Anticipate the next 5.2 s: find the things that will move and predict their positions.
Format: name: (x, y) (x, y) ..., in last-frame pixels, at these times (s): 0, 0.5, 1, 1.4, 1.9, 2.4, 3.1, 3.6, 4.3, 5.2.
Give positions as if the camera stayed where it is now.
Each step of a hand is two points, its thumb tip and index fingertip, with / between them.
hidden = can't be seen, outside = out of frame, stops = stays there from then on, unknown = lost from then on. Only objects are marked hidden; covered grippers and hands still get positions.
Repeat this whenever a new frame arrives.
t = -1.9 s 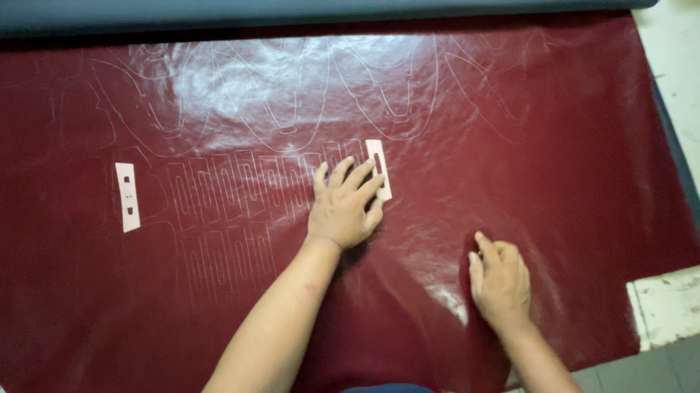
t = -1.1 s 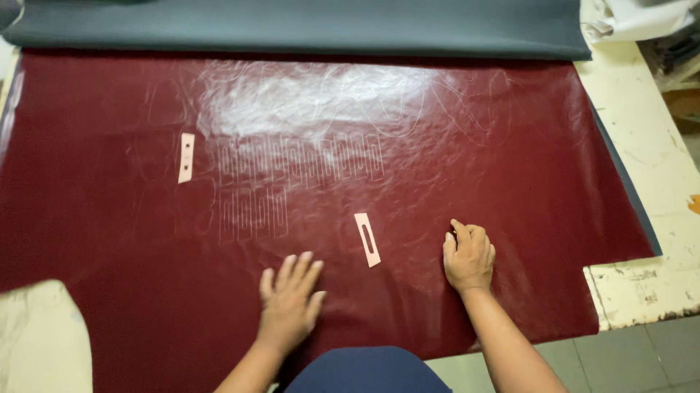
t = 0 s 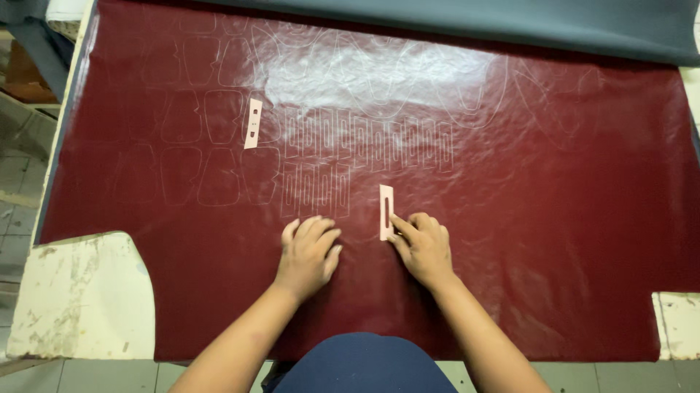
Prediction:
pink template with a long slot: (386, 213) (361, 199) stops
left hand: (340, 247)/(338, 231) (355, 218)/(356, 189) (343, 213)/(355, 190) (341, 212)/(355, 191) (351, 217)/(354, 192) (355, 221)/(354, 193) (350, 216)/(354, 194) (355, 222)/(354, 194) (355, 223)/(354, 193) (360, 226)/(359, 206)
right hand: (391, 239)/(392, 218) (364, 225)/(366, 204) (364, 224)/(365, 202) (363, 224)/(365, 202) (360, 223)/(365, 199) (360, 223)/(364, 199) (362, 223)/(365, 200) (359, 223)/(365, 199) (358, 225)/(363, 200) (375, 192)/(375, 186)

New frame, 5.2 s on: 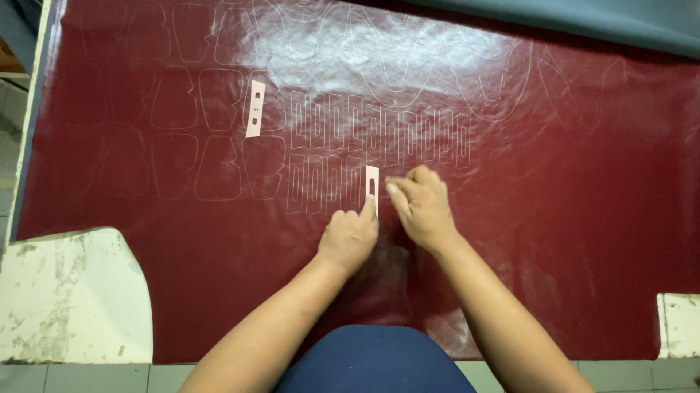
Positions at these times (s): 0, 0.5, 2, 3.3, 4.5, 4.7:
thin gold marking pen: (388, 183) (368, 180) (383, 213) (376, 192) (374, 204) (372, 185)
left hand: (372, 224)/(371, 202) (375, 225)/(368, 193) (368, 218)/(372, 201) (365, 224)/(367, 187) (368, 222)/(369, 199) (366, 223)/(365, 213)
right hand: (391, 190)/(391, 182) (365, 182)/(374, 181) (385, 211)/(388, 206) (380, 192)/(384, 188) (378, 206)/(382, 202) (377, 193)/(378, 188)

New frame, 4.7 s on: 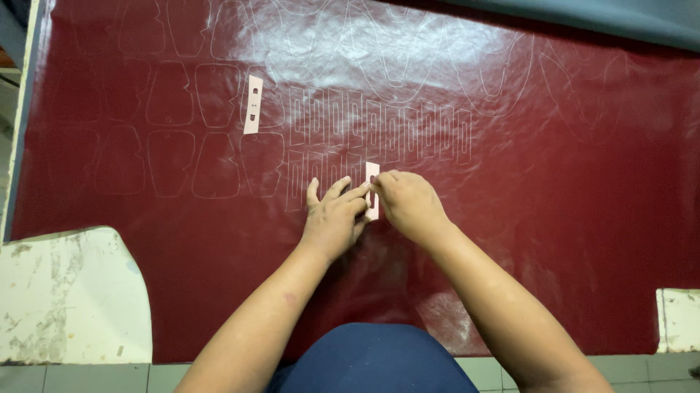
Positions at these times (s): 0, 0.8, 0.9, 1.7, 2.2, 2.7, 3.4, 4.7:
pink template with a long slot: (373, 191) (387, 195) stops
thin gold marking pen: (373, 181) hidden hidden hidden hidden hidden (391, 188) (402, 186)
left hand: (367, 219)/(366, 209) (383, 223)/(388, 200) (387, 224)/(392, 201) (377, 219)/(387, 186) (375, 216)/(386, 186) (388, 224)/(392, 202) (391, 222)/(391, 209) (388, 225)/(389, 209)
right hand: (378, 189)/(379, 184) (399, 217)/(399, 198) (397, 222)/(399, 198) (395, 223)/(397, 197) (393, 224)/(396, 197) (394, 224)/(397, 197) (394, 184)/(396, 180) (404, 186)/(407, 181)

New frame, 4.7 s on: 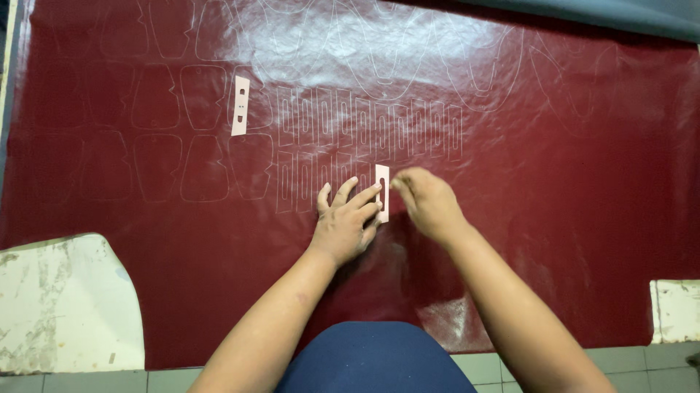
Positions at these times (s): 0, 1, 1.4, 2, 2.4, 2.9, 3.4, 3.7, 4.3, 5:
pink template with a long slot: (383, 193) (383, 194) (382, 193) (383, 194) (383, 193) (382, 194) (382, 194) (382, 194) (401, 196) (402, 196)
thin gold marking pen: (394, 183) (382, 222) (382, 196) (390, 204) (389, 203) (385, 179) (391, 189) (422, 197) hidden hidden
left hand: (380, 223)/(381, 208) (376, 227)/(379, 207) (381, 219)/(379, 184) (383, 219)/(380, 201) (381, 220)/(377, 209) (381, 219)/(376, 210) (380, 219)/(375, 211) (379, 221)/(378, 206) (401, 222)/(402, 196) (397, 227)/(401, 198)
right hand: (396, 184)/(399, 179) (386, 225)/(386, 218) (385, 200)/(388, 192) (391, 206)/(394, 201) (394, 203)/(396, 199) (387, 181)/(391, 177) (392, 189)/(395, 186) (419, 199)/(418, 201) (405, 226)/(410, 201) (406, 227)/(408, 202)

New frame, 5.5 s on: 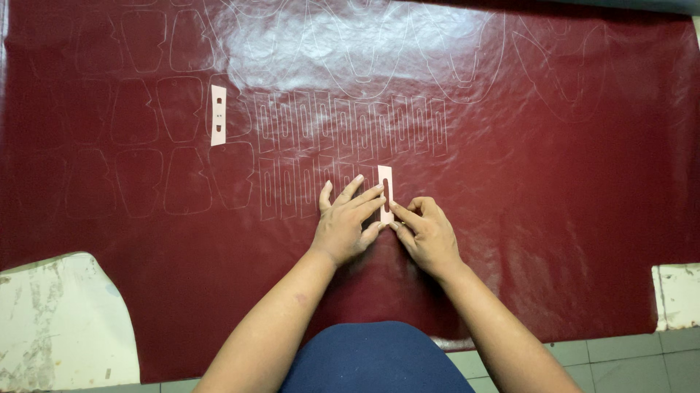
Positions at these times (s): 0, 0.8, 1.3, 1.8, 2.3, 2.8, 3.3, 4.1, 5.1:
thin gold marking pen: hidden (381, 188) (381, 159) (396, 167) (400, 221) (393, 225) (387, 199) (395, 211) (391, 198)
right hand: (394, 226)/(392, 204) (382, 186)/(385, 183) (382, 159)/(385, 155) (398, 168)/(402, 163) (404, 223)/(406, 218) (391, 229)/(393, 223) (391, 203)/(391, 197) (394, 213)/(399, 210) (396, 197)/(397, 196)

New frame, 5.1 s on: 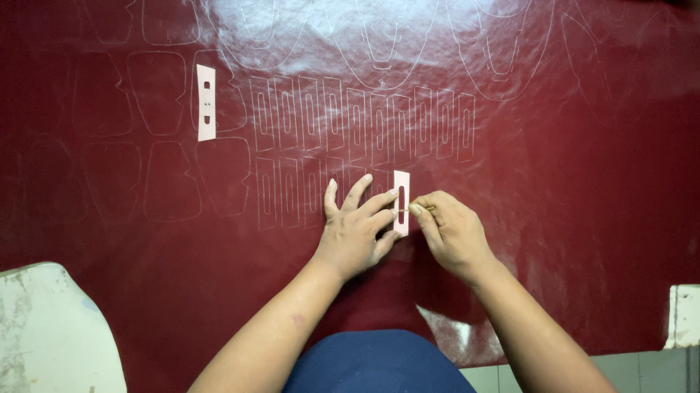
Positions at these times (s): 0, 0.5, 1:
thin gold marking pen: (409, 210) (445, 184) (448, 184)
right hand: (415, 209)/(415, 207) (441, 184)/(446, 165) (446, 185)/(451, 167)

